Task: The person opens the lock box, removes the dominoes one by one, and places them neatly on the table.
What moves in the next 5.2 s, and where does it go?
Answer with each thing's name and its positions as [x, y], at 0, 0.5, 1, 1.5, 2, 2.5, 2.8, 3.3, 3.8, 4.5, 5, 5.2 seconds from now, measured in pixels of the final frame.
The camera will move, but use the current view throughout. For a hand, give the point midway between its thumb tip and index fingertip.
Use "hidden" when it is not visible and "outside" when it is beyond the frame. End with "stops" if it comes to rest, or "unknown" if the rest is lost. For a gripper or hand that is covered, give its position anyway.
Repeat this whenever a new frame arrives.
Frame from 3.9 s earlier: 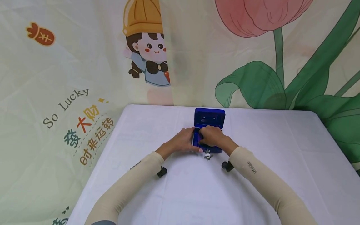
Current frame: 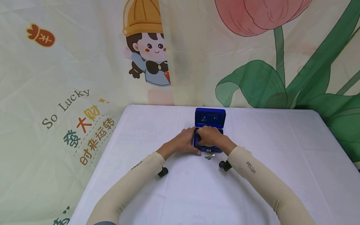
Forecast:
purple domino: hidden hidden [201, 138] [207, 138] [211, 141] [218, 141] [223, 141] [229, 141] [231, 143] [231, 144] stops
right hand: [187, 140] [188, 140] [190, 140] [195, 140] [199, 142] [206, 144] [211, 143] [218, 142] [219, 144] stops

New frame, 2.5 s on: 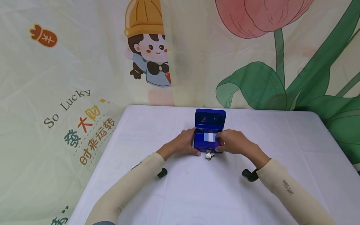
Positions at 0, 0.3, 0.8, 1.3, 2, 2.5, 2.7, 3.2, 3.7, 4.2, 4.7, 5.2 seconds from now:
purple domino: [218, 142] [223, 142] [229, 141] [231, 143] [231, 145] [232, 146] stops
right hand: [206, 144] [211, 143] [218, 143] [220, 145] stops

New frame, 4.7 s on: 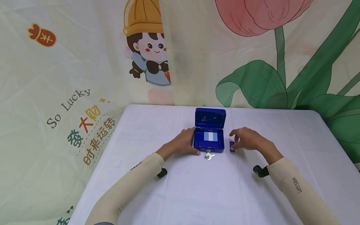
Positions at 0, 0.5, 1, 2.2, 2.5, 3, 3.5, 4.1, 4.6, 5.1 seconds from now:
light blue domino: [206, 136] [206, 136] [206, 136] [206, 136] [205, 137] [205, 138] [204, 138] [200, 138] stops
right hand: [220, 142] [212, 138] [199, 137] [196, 138] [194, 139] [194, 139] [193, 140] [188, 140] stops

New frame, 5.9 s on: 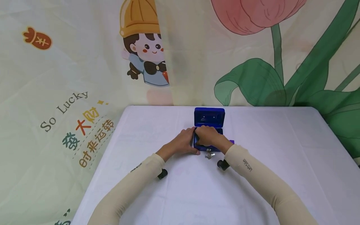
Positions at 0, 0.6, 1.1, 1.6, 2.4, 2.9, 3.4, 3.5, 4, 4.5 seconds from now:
light blue domino: [197, 138] [197, 138] [199, 138] [202, 137] [203, 137] [207, 138] [212, 137] [213, 137] [219, 137] [226, 138]
right hand: [185, 139] [186, 139] [187, 139] [190, 139] [192, 139] [195, 139] [201, 140] [202, 139] [208, 139] [216, 139]

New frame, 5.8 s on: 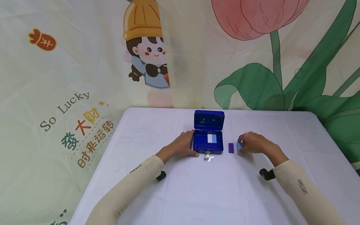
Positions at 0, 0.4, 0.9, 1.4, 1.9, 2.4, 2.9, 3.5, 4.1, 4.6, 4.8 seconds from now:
right hand: [227, 148] [227, 149] [227, 148] [226, 148] [227, 148] [221, 142] [209, 139] [202, 140] [200, 139] [196, 140] [194, 140]

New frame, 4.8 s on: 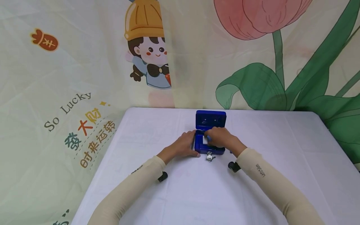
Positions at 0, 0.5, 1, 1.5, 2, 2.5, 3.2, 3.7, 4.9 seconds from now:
white domino: [205, 140] [201, 141] [197, 143] stops
light blue domino: [209, 139] [205, 140] [202, 142] [201, 142] [202, 142] [202, 142] [204, 141] [206, 140] [211, 140]
right hand: [196, 140] [192, 142] [189, 143] [189, 142] [192, 143] [192, 143] [194, 142] [195, 141] [200, 140]

